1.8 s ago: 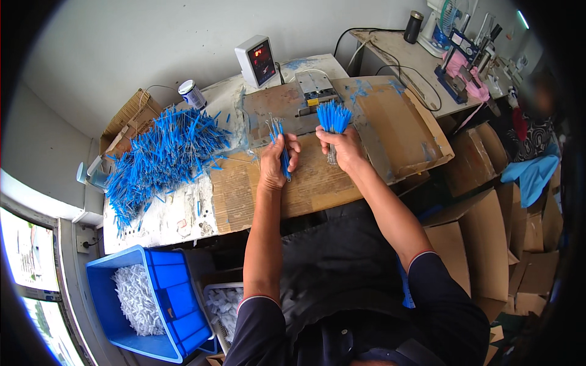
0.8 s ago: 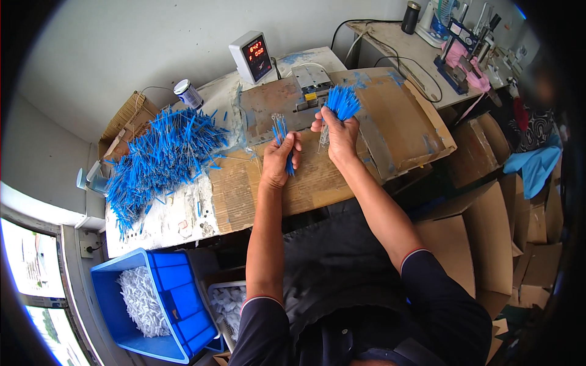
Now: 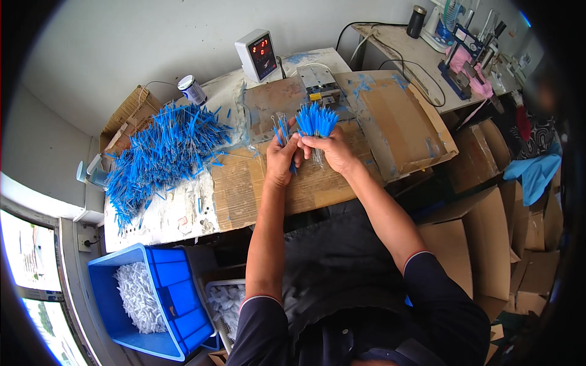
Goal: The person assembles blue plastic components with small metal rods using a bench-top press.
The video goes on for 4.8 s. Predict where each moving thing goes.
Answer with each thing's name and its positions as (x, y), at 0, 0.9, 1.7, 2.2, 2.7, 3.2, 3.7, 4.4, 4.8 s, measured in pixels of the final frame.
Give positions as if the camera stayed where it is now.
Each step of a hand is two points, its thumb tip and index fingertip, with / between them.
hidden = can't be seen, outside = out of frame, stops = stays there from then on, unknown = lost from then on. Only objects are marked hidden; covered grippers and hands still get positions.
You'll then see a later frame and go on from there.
large bundle of blue-tipped metal rods: (317, 127) (322, 127) (325, 120) (317, 118) (340, 118) (332, 121) (319, 119) (361, 113) (338, 119)
small bunch of blue-tipped metal rods: (285, 140) (291, 137) (286, 143) (291, 144) (282, 140) (288, 141) (295, 153) (265, 142) (282, 137)
left hand: (296, 134)/(294, 123) (299, 140)/(301, 129) (287, 132)/(301, 138) (297, 136)/(305, 140) (284, 130)/(291, 132) (290, 132)/(297, 130) (302, 137)/(311, 144) (264, 131)/(278, 133) (286, 132)/(297, 132)
right hand: (305, 138)/(304, 133) (312, 139)/(311, 136) (310, 129)/(310, 125) (304, 128)/(306, 131) (327, 118)/(326, 118) (313, 125)/(317, 123) (303, 132)/(309, 135) (342, 104)/(345, 108) (316, 119)/(320, 120)

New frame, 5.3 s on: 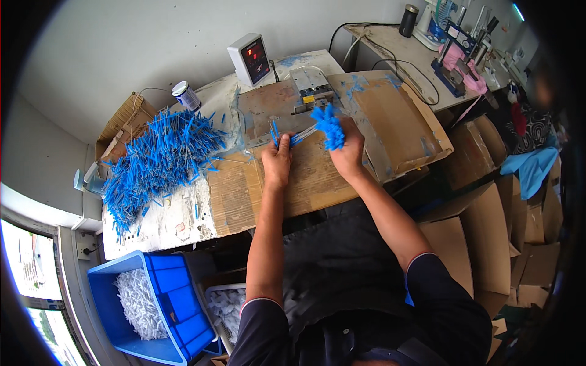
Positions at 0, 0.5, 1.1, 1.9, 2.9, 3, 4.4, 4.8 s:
large bundle of blue-tipped metal rods: (331, 130) (321, 128) (305, 129) (302, 130) (308, 131) (307, 131) (341, 121) (327, 129)
left hand: (285, 136)/(293, 137) (278, 133)/(290, 133) (279, 133)/(293, 133) (299, 141)/(294, 130) (299, 138)/(296, 129) (299, 139)/(293, 128) (232, 169)/(235, 162) (237, 166)/(241, 158)
right hand: (326, 127)/(331, 120) (322, 139)/(324, 137) (289, 140)/(290, 139) (293, 144)/(297, 142) (297, 145)/(296, 140) (297, 146)/(294, 137) (317, 128)/(321, 115) (313, 138)/(311, 136)

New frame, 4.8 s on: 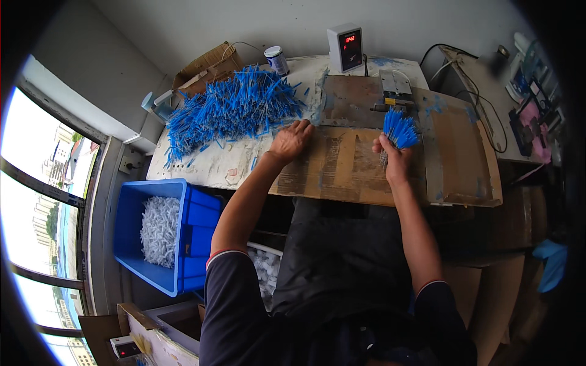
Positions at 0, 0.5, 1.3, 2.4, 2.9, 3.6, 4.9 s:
large bundle of blue-tipped metal rods: (397, 134) (394, 132) (381, 138) (376, 128) (387, 129) (415, 142) (413, 119)
small bunch of blue-tipped metal rods: hidden hidden hidden hidden hidden (398, 125) (387, 110)
left hand: (306, 137)/(311, 131) (367, 154)/(382, 148) (402, 134)/(400, 107) (366, 120)/(372, 119) (372, 130)/(373, 127) (399, 131)/(395, 134) (374, 105)/(370, 105)
right hand: (382, 137)/(382, 135) (386, 139)/(384, 132) (368, 145)/(372, 140) (367, 139)/(372, 132) (381, 143)/(383, 145) (402, 144)/(403, 140) (399, 121)/(403, 122)

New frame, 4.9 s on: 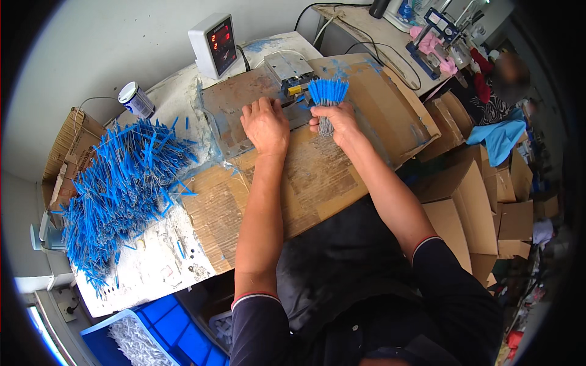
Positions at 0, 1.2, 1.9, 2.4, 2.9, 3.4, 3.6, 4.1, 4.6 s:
small bunch of blue-tipped metal rods: (293, 102) (279, 92) (294, 99) (294, 99) (283, 91) (293, 97) (294, 97) (287, 93) (285, 90)

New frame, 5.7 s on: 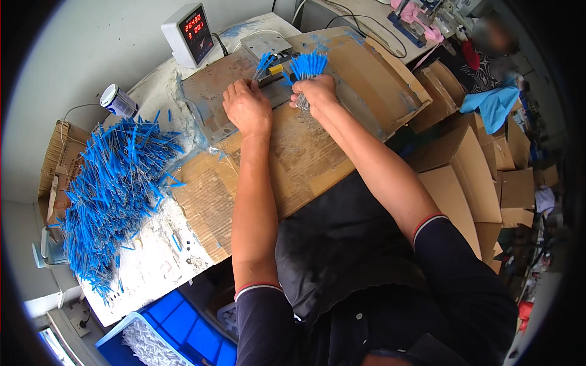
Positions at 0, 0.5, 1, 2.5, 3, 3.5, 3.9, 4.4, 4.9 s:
large bundle of blue-tipped metal rods: (308, 72) (305, 72) (306, 71) (305, 76) (305, 71) (310, 76) (312, 75) (305, 73) (299, 86)
small bunch of blue-tipped metal rods: (263, 65) (262, 66) (265, 66) (264, 67) (267, 66) (273, 72) (274, 75) (260, 64) (283, 59)
left hand: (254, 83)/(249, 85) (254, 84)/(249, 86) (256, 83)/(250, 85) (255, 85)/(253, 86) (256, 83)/(253, 83) (262, 85)/(259, 85) (265, 87)/(261, 87) (254, 82)/(250, 85) (272, 78)/(270, 79)

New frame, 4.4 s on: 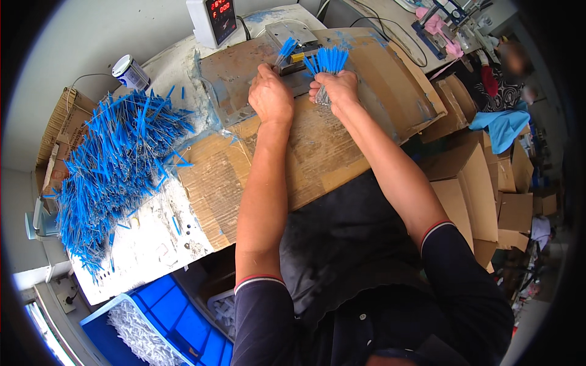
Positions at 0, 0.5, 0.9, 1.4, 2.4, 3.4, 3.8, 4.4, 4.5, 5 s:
large bundle of blue-tipped metal rods: (328, 68) (322, 79) (326, 83) (331, 70) (335, 70) (336, 75) (330, 68) (332, 71) (335, 72) (332, 77)
small bunch of blue-tipped metal rods: (285, 52) (309, 50) (312, 51) (271, 47) (288, 52) (296, 59) (288, 54) (290, 54) (287, 51) (299, 52)
left hand: (276, 69)/(271, 72) (296, 67)/(294, 68) (304, 71)/(303, 71) (270, 66)/(269, 68) (278, 71)/(275, 71) (284, 76)/(280, 77) (279, 73)/(275, 75) (280, 70)/(276, 73) (277, 68)/(274, 71) (300, 72)/(298, 73)
right hand: (316, 74)/(318, 78) (309, 84)/(311, 81) (311, 91)/(313, 85) (314, 80)/(319, 79) (316, 74)/(319, 75) (322, 83)/(325, 86) (315, 77)/(317, 78) stops

